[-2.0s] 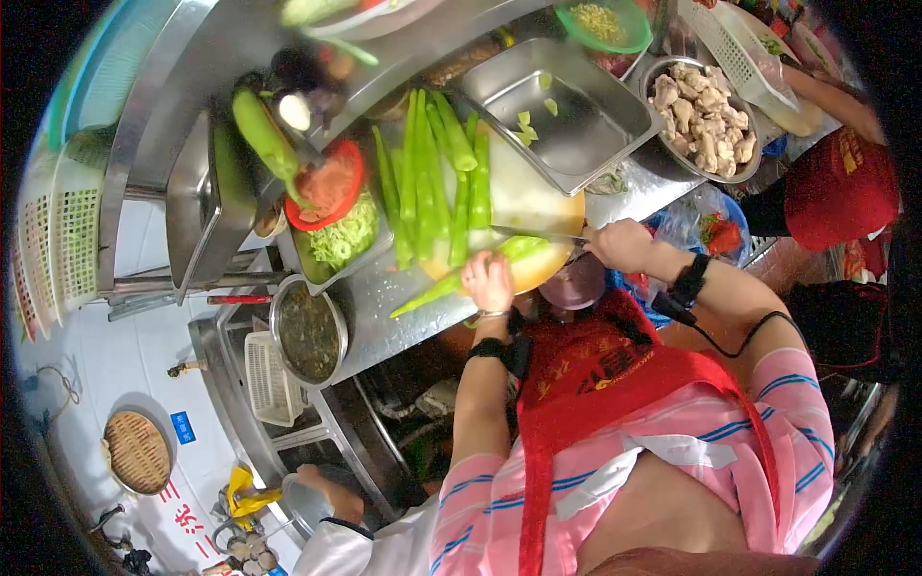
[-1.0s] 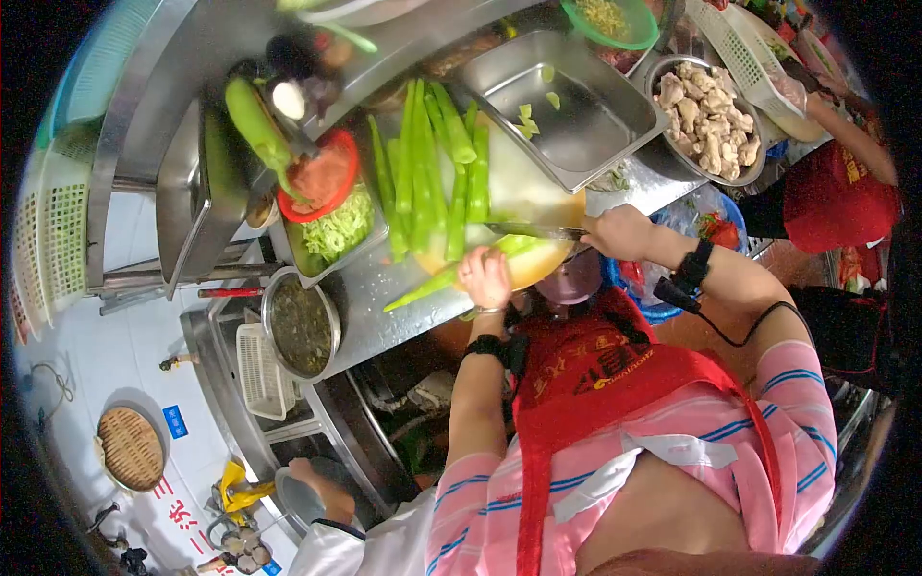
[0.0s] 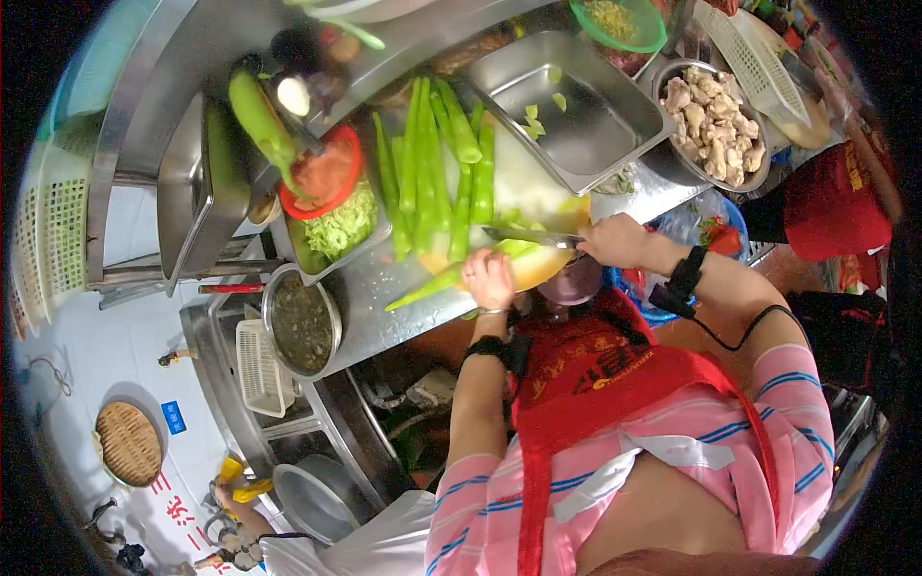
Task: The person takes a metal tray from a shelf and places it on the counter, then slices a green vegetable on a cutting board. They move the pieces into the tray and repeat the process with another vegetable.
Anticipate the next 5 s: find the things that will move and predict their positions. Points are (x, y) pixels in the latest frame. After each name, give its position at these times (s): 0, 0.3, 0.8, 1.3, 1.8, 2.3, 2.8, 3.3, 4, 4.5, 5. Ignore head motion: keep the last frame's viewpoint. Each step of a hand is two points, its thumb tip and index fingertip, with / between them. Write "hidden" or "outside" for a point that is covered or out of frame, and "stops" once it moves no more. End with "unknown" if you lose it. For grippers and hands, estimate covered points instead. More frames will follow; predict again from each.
steel cleaver: (536, 236) (532, 238) (528, 235) (528, 244) (530, 243) (542, 226) (538, 241) (537, 236) (624, 242) (636, 241) (640, 246)
long green pepper: (460, 274) (457, 275) (457, 275) (452, 280) (452, 281) (471, 280) (465, 282) (473, 275) (439, 293) (458, 272) (458, 272)
green pepper slices: (532, 226) (532, 226) (532, 226) (532, 226) (532, 226) (532, 226) (532, 226) (532, 226) (532, 226) (555, 226) (561, 218)
left hand: (504, 257)/(498, 250) (502, 257)/(496, 251) (504, 257)/(497, 252) (495, 265)/(483, 255) (492, 267)/(481, 258) (506, 271)/(497, 256) (502, 273)/(501, 261) (501, 273)/(496, 262) (463, 265)/(451, 257) (534, 247)/(534, 212) (527, 235)/(533, 202)
right hand: (581, 249)/(594, 238) (577, 252)/(589, 240) (578, 251)/(591, 241) (575, 255)/(589, 245) (576, 254)/(588, 246) (589, 244)/(597, 232) (583, 250)/(594, 240) (585, 247)/(600, 243) (668, 273)/(671, 253) (670, 272)/(668, 264) (665, 276)/(666, 267)

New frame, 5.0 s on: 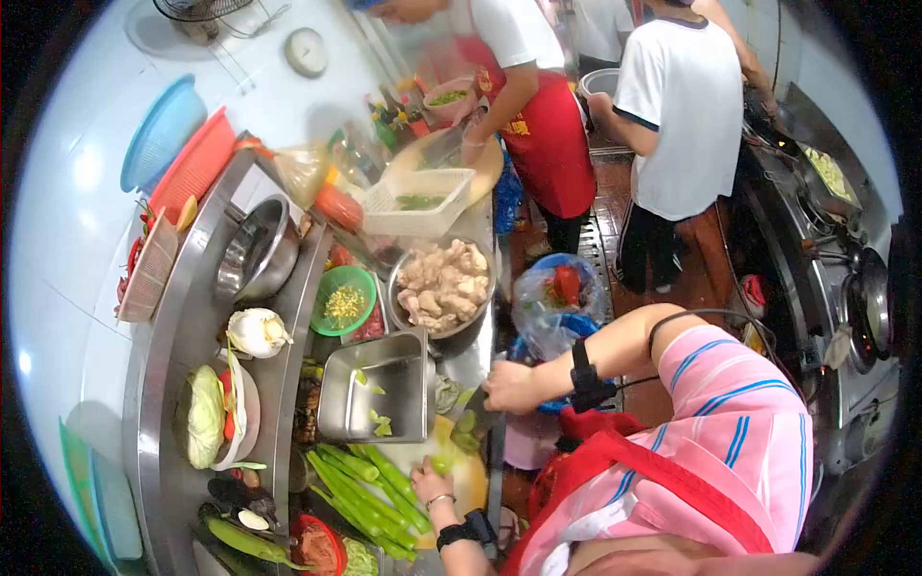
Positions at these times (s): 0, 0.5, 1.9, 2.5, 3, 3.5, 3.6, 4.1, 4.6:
steel cleaver: (474, 416) (454, 447) (419, 364) (429, 392) (468, 302) (510, 292) (503, 295) (453, 343) (452, 357)
green pepper slices: (455, 442) (450, 456) (378, 380) (385, 377) stops
left hand: (448, 474)/(427, 456) (423, 480)/(409, 466) (446, 448)/(440, 447) (374, 406)/(342, 397) (468, 409)/(465, 398) (477, 397)/(471, 393) (454, 387)/(447, 383) (431, 480)/(418, 479) (418, 464)/(412, 457)
right hand: (507, 405)/(502, 401) (493, 438)/(477, 434) (477, 354)/(459, 342) (476, 376)/(468, 371) (531, 315)/(520, 293) (567, 316)/(560, 294) (561, 317)/(555, 295) (521, 352)/(507, 330) (522, 363)/(505, 345)

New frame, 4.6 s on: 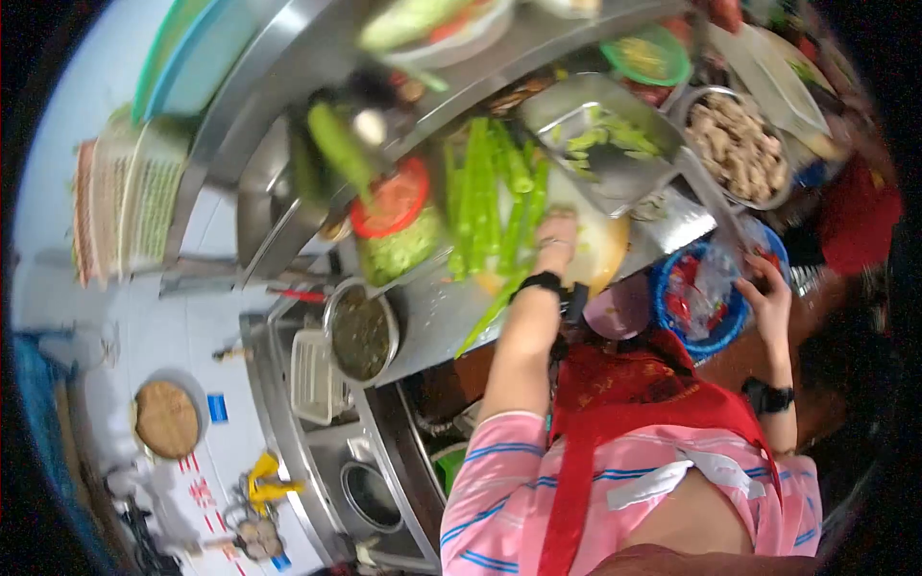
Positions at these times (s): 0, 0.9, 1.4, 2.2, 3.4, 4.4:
steel cleaver: (712, 204) (688, 192) (695, 221) (647, 222) (592, 263) (583, 259)
long green pepper: (493, 311) (493, 311) (493, 311) (493, 311) (508, 285) (507, 285)
left hand: (565, 225)/(565, 214) (572, 228)/(567, 220) (547, 212)/(540, 201) (520, 237)/(509, 225) (546, 285)/(543, 266) (550, 279)/(547, 270)
right hand: (742, 285)/(749, 258) (719, 269)/(728, 245) (714, 278)/(719, 256) (684, 276)/(684, 263) (641, 283)/(643, 277) (623, 274)/(635, 266)

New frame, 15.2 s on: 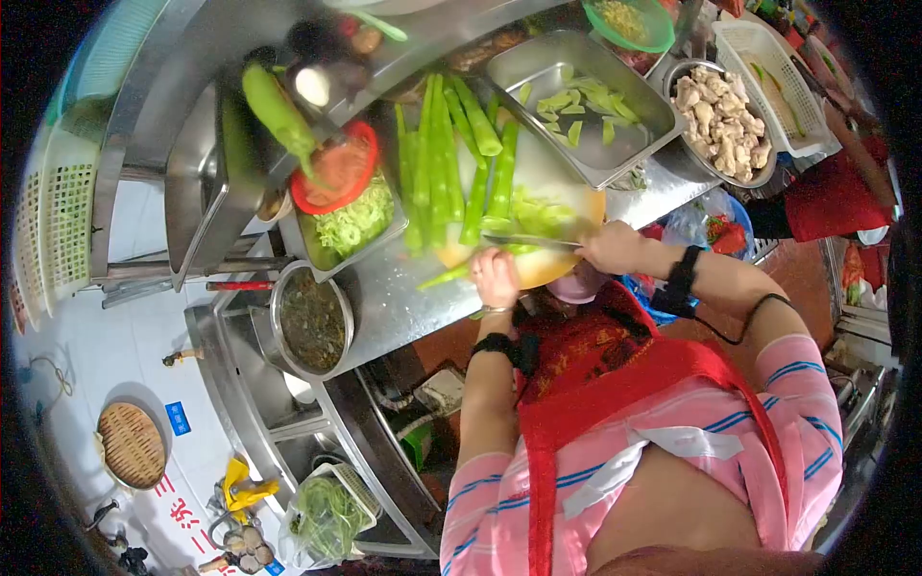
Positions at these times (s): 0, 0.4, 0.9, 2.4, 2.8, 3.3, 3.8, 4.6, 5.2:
steel cleaver: (533, 240) (531, 239) (552, 235) (540, 239) (541, 242) (539, 246) (563, 188) (660, 147) (699, 160)
long green pepper: (474, 266) (474, 265) (492, 262) (495, 261) (495, 262) (481, 269) (464, 267) hidden hidden
green pepper slices: (539, 215) (539, 215) (539, 215) (539, 215) (539, 215) (538, 217) (557, 182) (610, 131) (638, 119)
left hand: (509, 257)/(505, 253) (509, 259)/(504, 254) (519, 259)/(513, 250) (515, 258)/(512, 252) (516, 258)/(512, 254) (517, 261)/(510, 255) (510, 264)/(503, 248) (638, 159)/(641, 146) (653, 127)/(648, 95)
right hand: (582, 253)/(595, 247) (579, 254)/(593, 247) (600, 250)/(608, 240) (585, 258)/(593, 250) (590, 259)/(593, 255) (593, 278)/(597, 262) (616, 230)/(637, 204) (677, 186)/(692, 164) (720, 194)/(731, 169)

